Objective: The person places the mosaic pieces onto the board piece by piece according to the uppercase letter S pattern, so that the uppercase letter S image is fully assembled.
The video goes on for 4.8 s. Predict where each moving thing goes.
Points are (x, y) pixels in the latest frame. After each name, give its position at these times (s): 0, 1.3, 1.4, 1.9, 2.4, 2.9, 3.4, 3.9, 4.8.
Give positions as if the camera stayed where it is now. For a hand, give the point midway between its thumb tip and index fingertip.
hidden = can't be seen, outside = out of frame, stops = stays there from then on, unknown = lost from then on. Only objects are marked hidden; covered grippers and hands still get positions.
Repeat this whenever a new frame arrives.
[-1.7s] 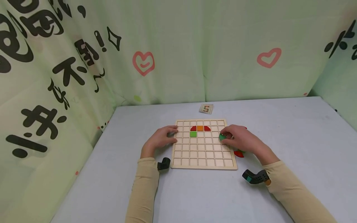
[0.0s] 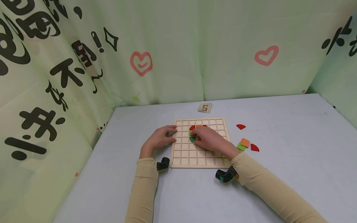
right hand: (197, 139) (197, 140) (197, 139) (197, 139) (205, 135) (238, 126) (251, 134) (250, 141) (247, 142)

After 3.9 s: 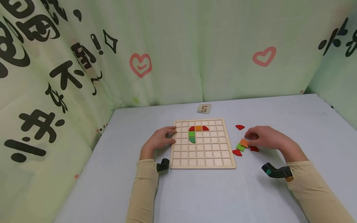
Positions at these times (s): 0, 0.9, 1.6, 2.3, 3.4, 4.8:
orange square tile: (244, 142) (244, 141) (242, 138) (221, 138) (199, 140) (199, 140)
right hand: (249, 141) (246, 142) (243, 139) (224, 138) (202, 139) (203, 140)

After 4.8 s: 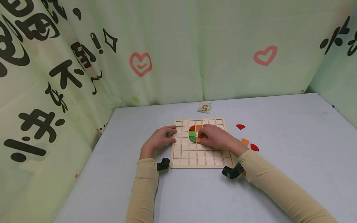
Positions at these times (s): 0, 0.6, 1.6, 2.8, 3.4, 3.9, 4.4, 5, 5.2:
red quarter-circle tile: (254, 147) hidden (253, 146) (251, 142) (244, 136) (223, 138) (211, 138) (207, 139) (206, 139)
right hand: (204, 139) (223, 132) (253, 144) (253, 143) (246, 138) (225, 139) (213, 138) (211, 139) (211, 140)

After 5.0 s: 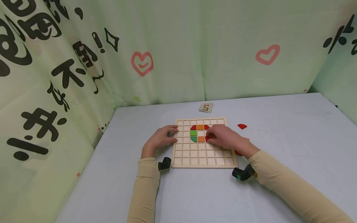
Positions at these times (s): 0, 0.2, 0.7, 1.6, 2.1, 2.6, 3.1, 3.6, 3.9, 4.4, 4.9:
orange square tile: (246, 141) (246, 141) (246, 141) (246, 141) (246, 141) (247, 141) (252, 136) stops
light green square tile: (243, 147) (243, 147) (243, 147) (243, 147) (243, 146) (243, 146) (247, 140) (245, 141) stops
right hand: (212, 139) (212, 139) (212, 139) (246, 142) (245, 147) (245, 147) (249, 141) (247, 142) stops

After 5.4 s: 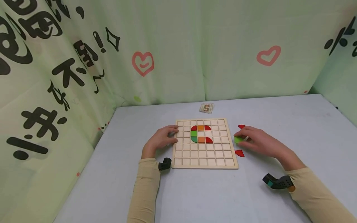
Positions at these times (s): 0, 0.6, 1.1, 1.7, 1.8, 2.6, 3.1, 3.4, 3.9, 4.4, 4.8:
light green square tile: (238, 140) (214, 145) (210, 146) stops
red quarter-circle tile: (240, 153) (240, 153) (240, 153) (240, 153) (240, 153) (240, 153) (238, 152) (241, 146) (240, 142) (243, 146) (242, 147)
right hand: (240, 142) (216, 145) (214, 146) (214, 146) (214, 146) (238, 142) (241, 151) (244, 148) (243, 143) (248, 144) (245, 147)

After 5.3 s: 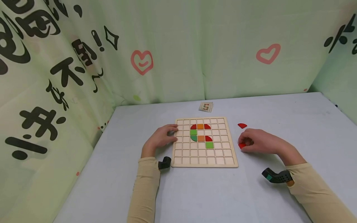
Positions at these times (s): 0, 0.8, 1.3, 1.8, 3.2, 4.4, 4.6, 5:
red quarter-circle tile: (242, 146) (241, 146) (237, 144) (224, 151) (210, 152) stops
right hand: (243, 147) (243, 147) (241, 146) (227, 152) (213, 152) (249, 129) (253, 131) (253, 135)

